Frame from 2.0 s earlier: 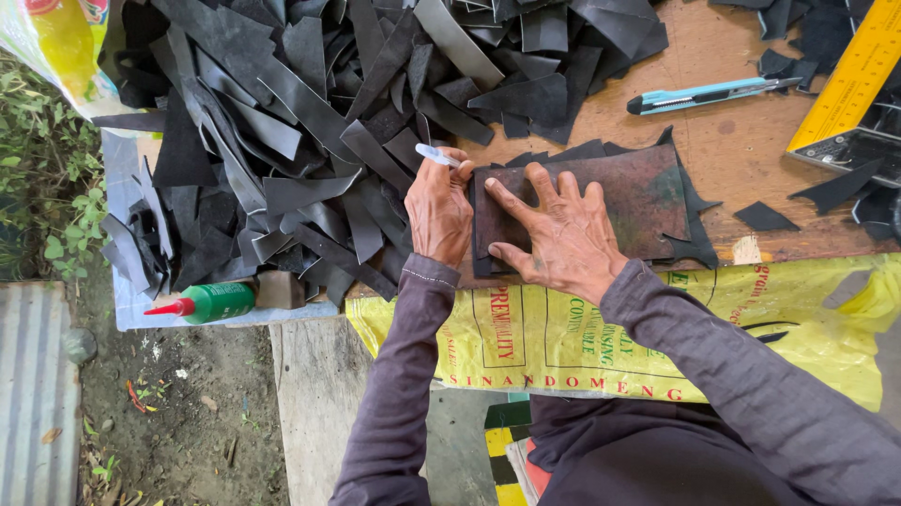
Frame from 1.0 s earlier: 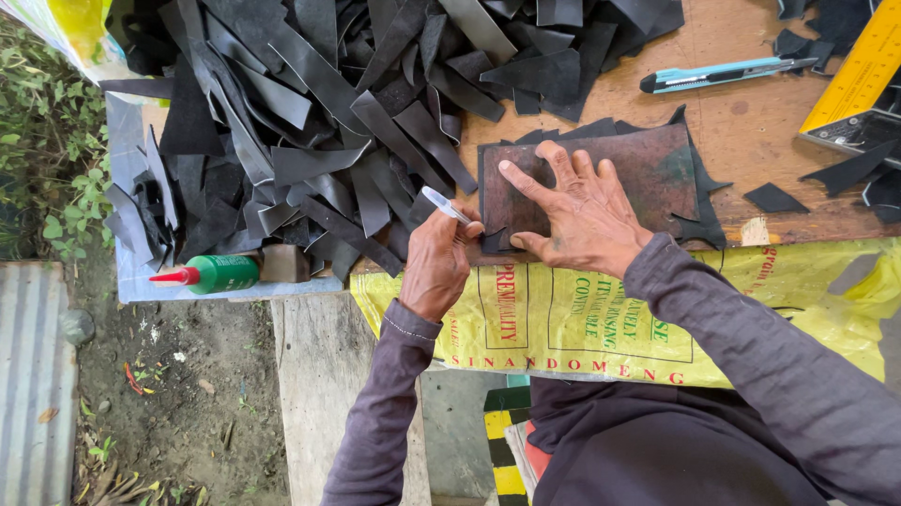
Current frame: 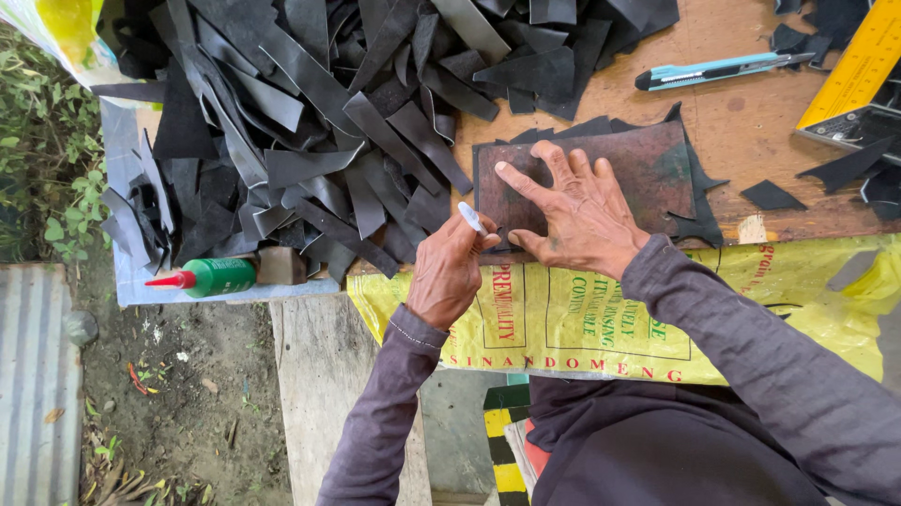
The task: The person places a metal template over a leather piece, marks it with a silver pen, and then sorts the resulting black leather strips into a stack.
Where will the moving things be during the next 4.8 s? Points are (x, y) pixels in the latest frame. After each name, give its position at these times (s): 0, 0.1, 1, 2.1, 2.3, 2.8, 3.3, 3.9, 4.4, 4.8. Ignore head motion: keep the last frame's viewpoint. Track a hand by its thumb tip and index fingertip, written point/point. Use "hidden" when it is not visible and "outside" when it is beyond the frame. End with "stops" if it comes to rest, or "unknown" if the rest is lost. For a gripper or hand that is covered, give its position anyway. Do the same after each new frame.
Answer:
silver pen: (473, 219) (474, 218) (481, 207) (417, 217) (428, 219) (460, 224) (497, 219) (497, 215) (485, 213) (490, 214)
left hand: (484, 239)/(487, 228) (481, 243)/(486, 231) (498, 223)/(496, 213) (450, 229)/(458, 221) (464, 232)/(466, 231) (470, 248)/(480, 233) (498, 243)/(497, 235) (499, 242)/(502, 231) stops

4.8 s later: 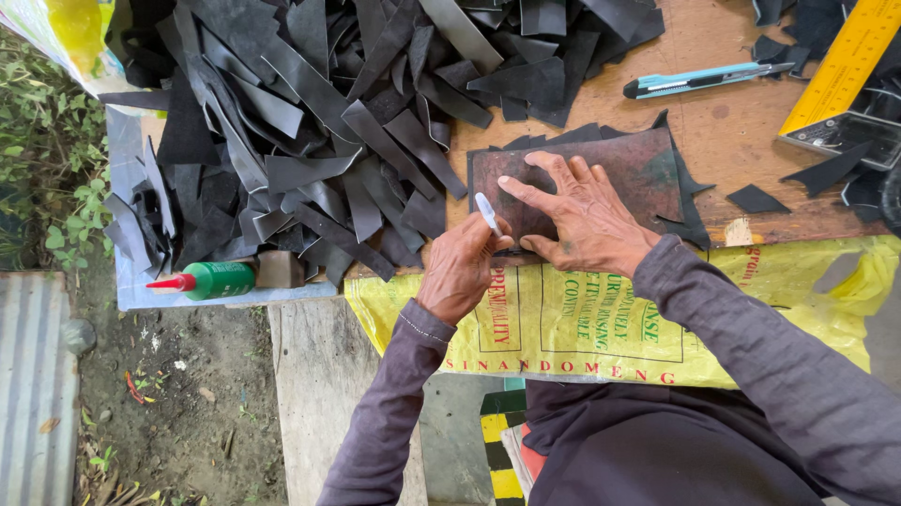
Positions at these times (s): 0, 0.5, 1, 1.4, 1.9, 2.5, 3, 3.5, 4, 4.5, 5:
silver pen: (489, 215) (485, 213) (481, 212) (490, 211) (504, 211) (522, 213) (507, 204) (524, 208) (551, 206) (554, 206) (544, 207)
left hand: (503, 239)/(505, 230) (504, 239)/(504, 230) (504, 235)/(502, 227) (505, 240)/(507, 228) (517, 238)/(518, 229) (532, 236)/(533, 229) (534, 229)/(531, 221) (538, 234)/(538, 223) (564, 233)/(561, 223) stops
right hand: (531, 247)/(506, 182) (520, 251)/(507, 178) (535, 247)/(511, 183) (540, 248)/(508, 186) (559, 246)/(510, 191) (554, 245)/(527, 204) (562, 250)/(531, 213) (575, 245)/(539, 214) (578, 241)/(569, 226) (577, 240)/(570, 226) (606, 243)/(572, 224)

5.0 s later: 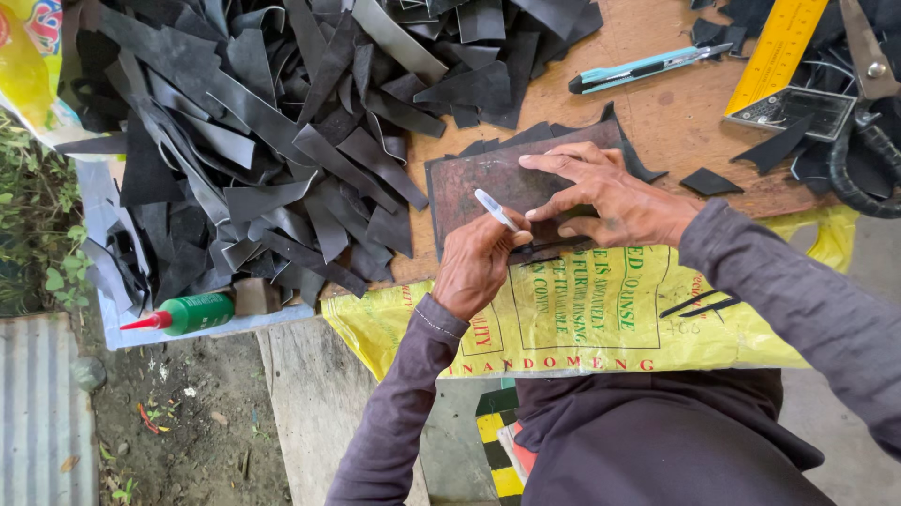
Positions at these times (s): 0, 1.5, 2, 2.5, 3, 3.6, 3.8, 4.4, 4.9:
silver pen: (498, 212) (571, 239) (560, 228) (575, 231) (569, 229) (569, 227) (571, 225) (592, 236) (597, 249)
left hand: (523, 234)/(521, 226) (575, 249)/(589, 248) (587, 240)/(590, 233) (591, 242)/(600, 236) (590, 240)/(597, 233) (591, 243)/(595, 234) (592, 243)/(595, 234) (603, 246)/(613, 242) (613, 249)/(626, 242)
right hand: (567, 239)/(531, 225) (586, 240)/(571, 227) (601, 244)/(572, 230) (599, 242)/(582, 226) (609, 244)/(586, 229) (611, 242)/(591, 229) (613, 241)/(589, 230) (620, 242)/(591, 229) (621, 242)/(588, 225)

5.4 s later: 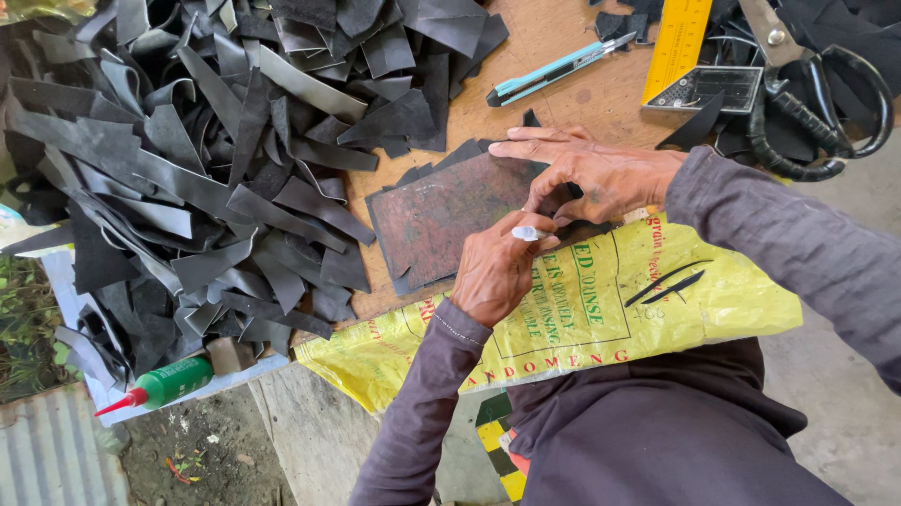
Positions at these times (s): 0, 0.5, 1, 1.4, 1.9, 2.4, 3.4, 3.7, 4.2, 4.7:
silver pen: (528, 233) (498, 228) (522, 169) (561, 166) (561, 175) (565, 157) (303, 271) (311, 269) (308, 260) (316, 254)
rusty rectangular metal template: (472, 211) (472, 211) (472, 211) (472, 211) (472, 211) (472, 211) (439, 225) (442, 221) (465, 205) (745, 39)
left hand: (541, 241)/(552, 234) (525, 235)/(533, 226) (535, 208)/(546, 197) (573, 202)/(571, 190) (576, 201)/(576, 191) (551, 202)/(553, 186) (356, 276)/(349, 273) (365, 264)/(363, 273) (361, 255)/(358, 271) (369, 252)/(359, 272)
right hand: (563, 232)/(533, 223) (566, 225)/(534, 216) (508, 260)/(515, 242) (503, 265)/(499, 242) (505, 267)/(499, 245) (506, 265)/(501, 241) (487, 228)/(433, 171) (488, 218)/(436, 163) (483, 190)/(486, 152) (770, 21)/outside

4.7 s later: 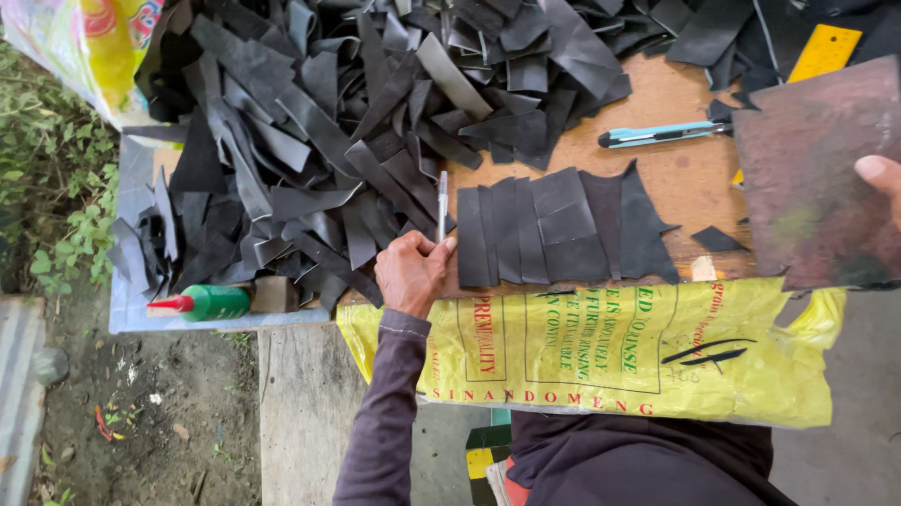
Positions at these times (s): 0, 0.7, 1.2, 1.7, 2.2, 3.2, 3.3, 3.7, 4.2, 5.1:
silver pen: (442, 211) (461, 219) stops
rusty rectangular metal template: (826, 176) (807, 163) stops
left hand: (451, 240)/(433, 255) (449, 241)/(440, 242) (439, 248)/(435, 247) (454, 243)/(445, 234) (456, 231)/(449, 217) (484, 186)/(482, 164) (484, 186)/(483, 166) (484, 187)/(483, 169) (485, 188)/(483, 171) (477, 182)/(476, 157)
right hand: (852, 168)/(830, 148) (802, 215)/(816, 198) (793, 229)/(800, 211) (788, 231)/(794, 213) (602, 230)/(599, 205) (523, 183)/(512, 154) (524, 184)/(514, 155) (530, 182)/(525, 157) (530, 181)/(523, 155) (539, 180)/(539, 155)

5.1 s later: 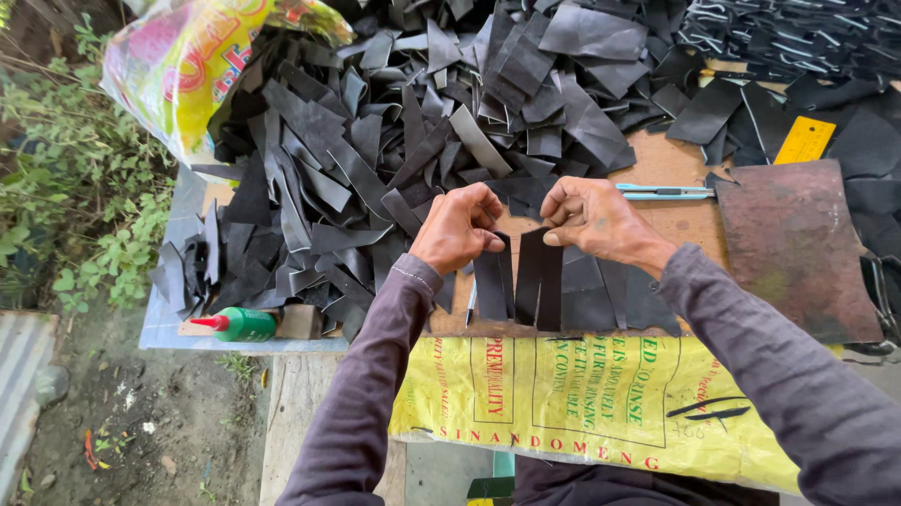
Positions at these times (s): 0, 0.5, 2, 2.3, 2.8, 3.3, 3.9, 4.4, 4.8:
bunch of dark gray leather strips: (493, 275) (565, 209) outside outside outside outside outside stops
bunch of black leather strips: (539, 278) (640, 217) outside outside outside outside outside stops
left hand: (493, 237)/(495, 215) (588, 155)/(594, 126) outside outside outside outside outside outside outside
right hand: (549, 240)/(550, 219) (673, 165)/(683, 127) outside outside outside outside outside outside outside

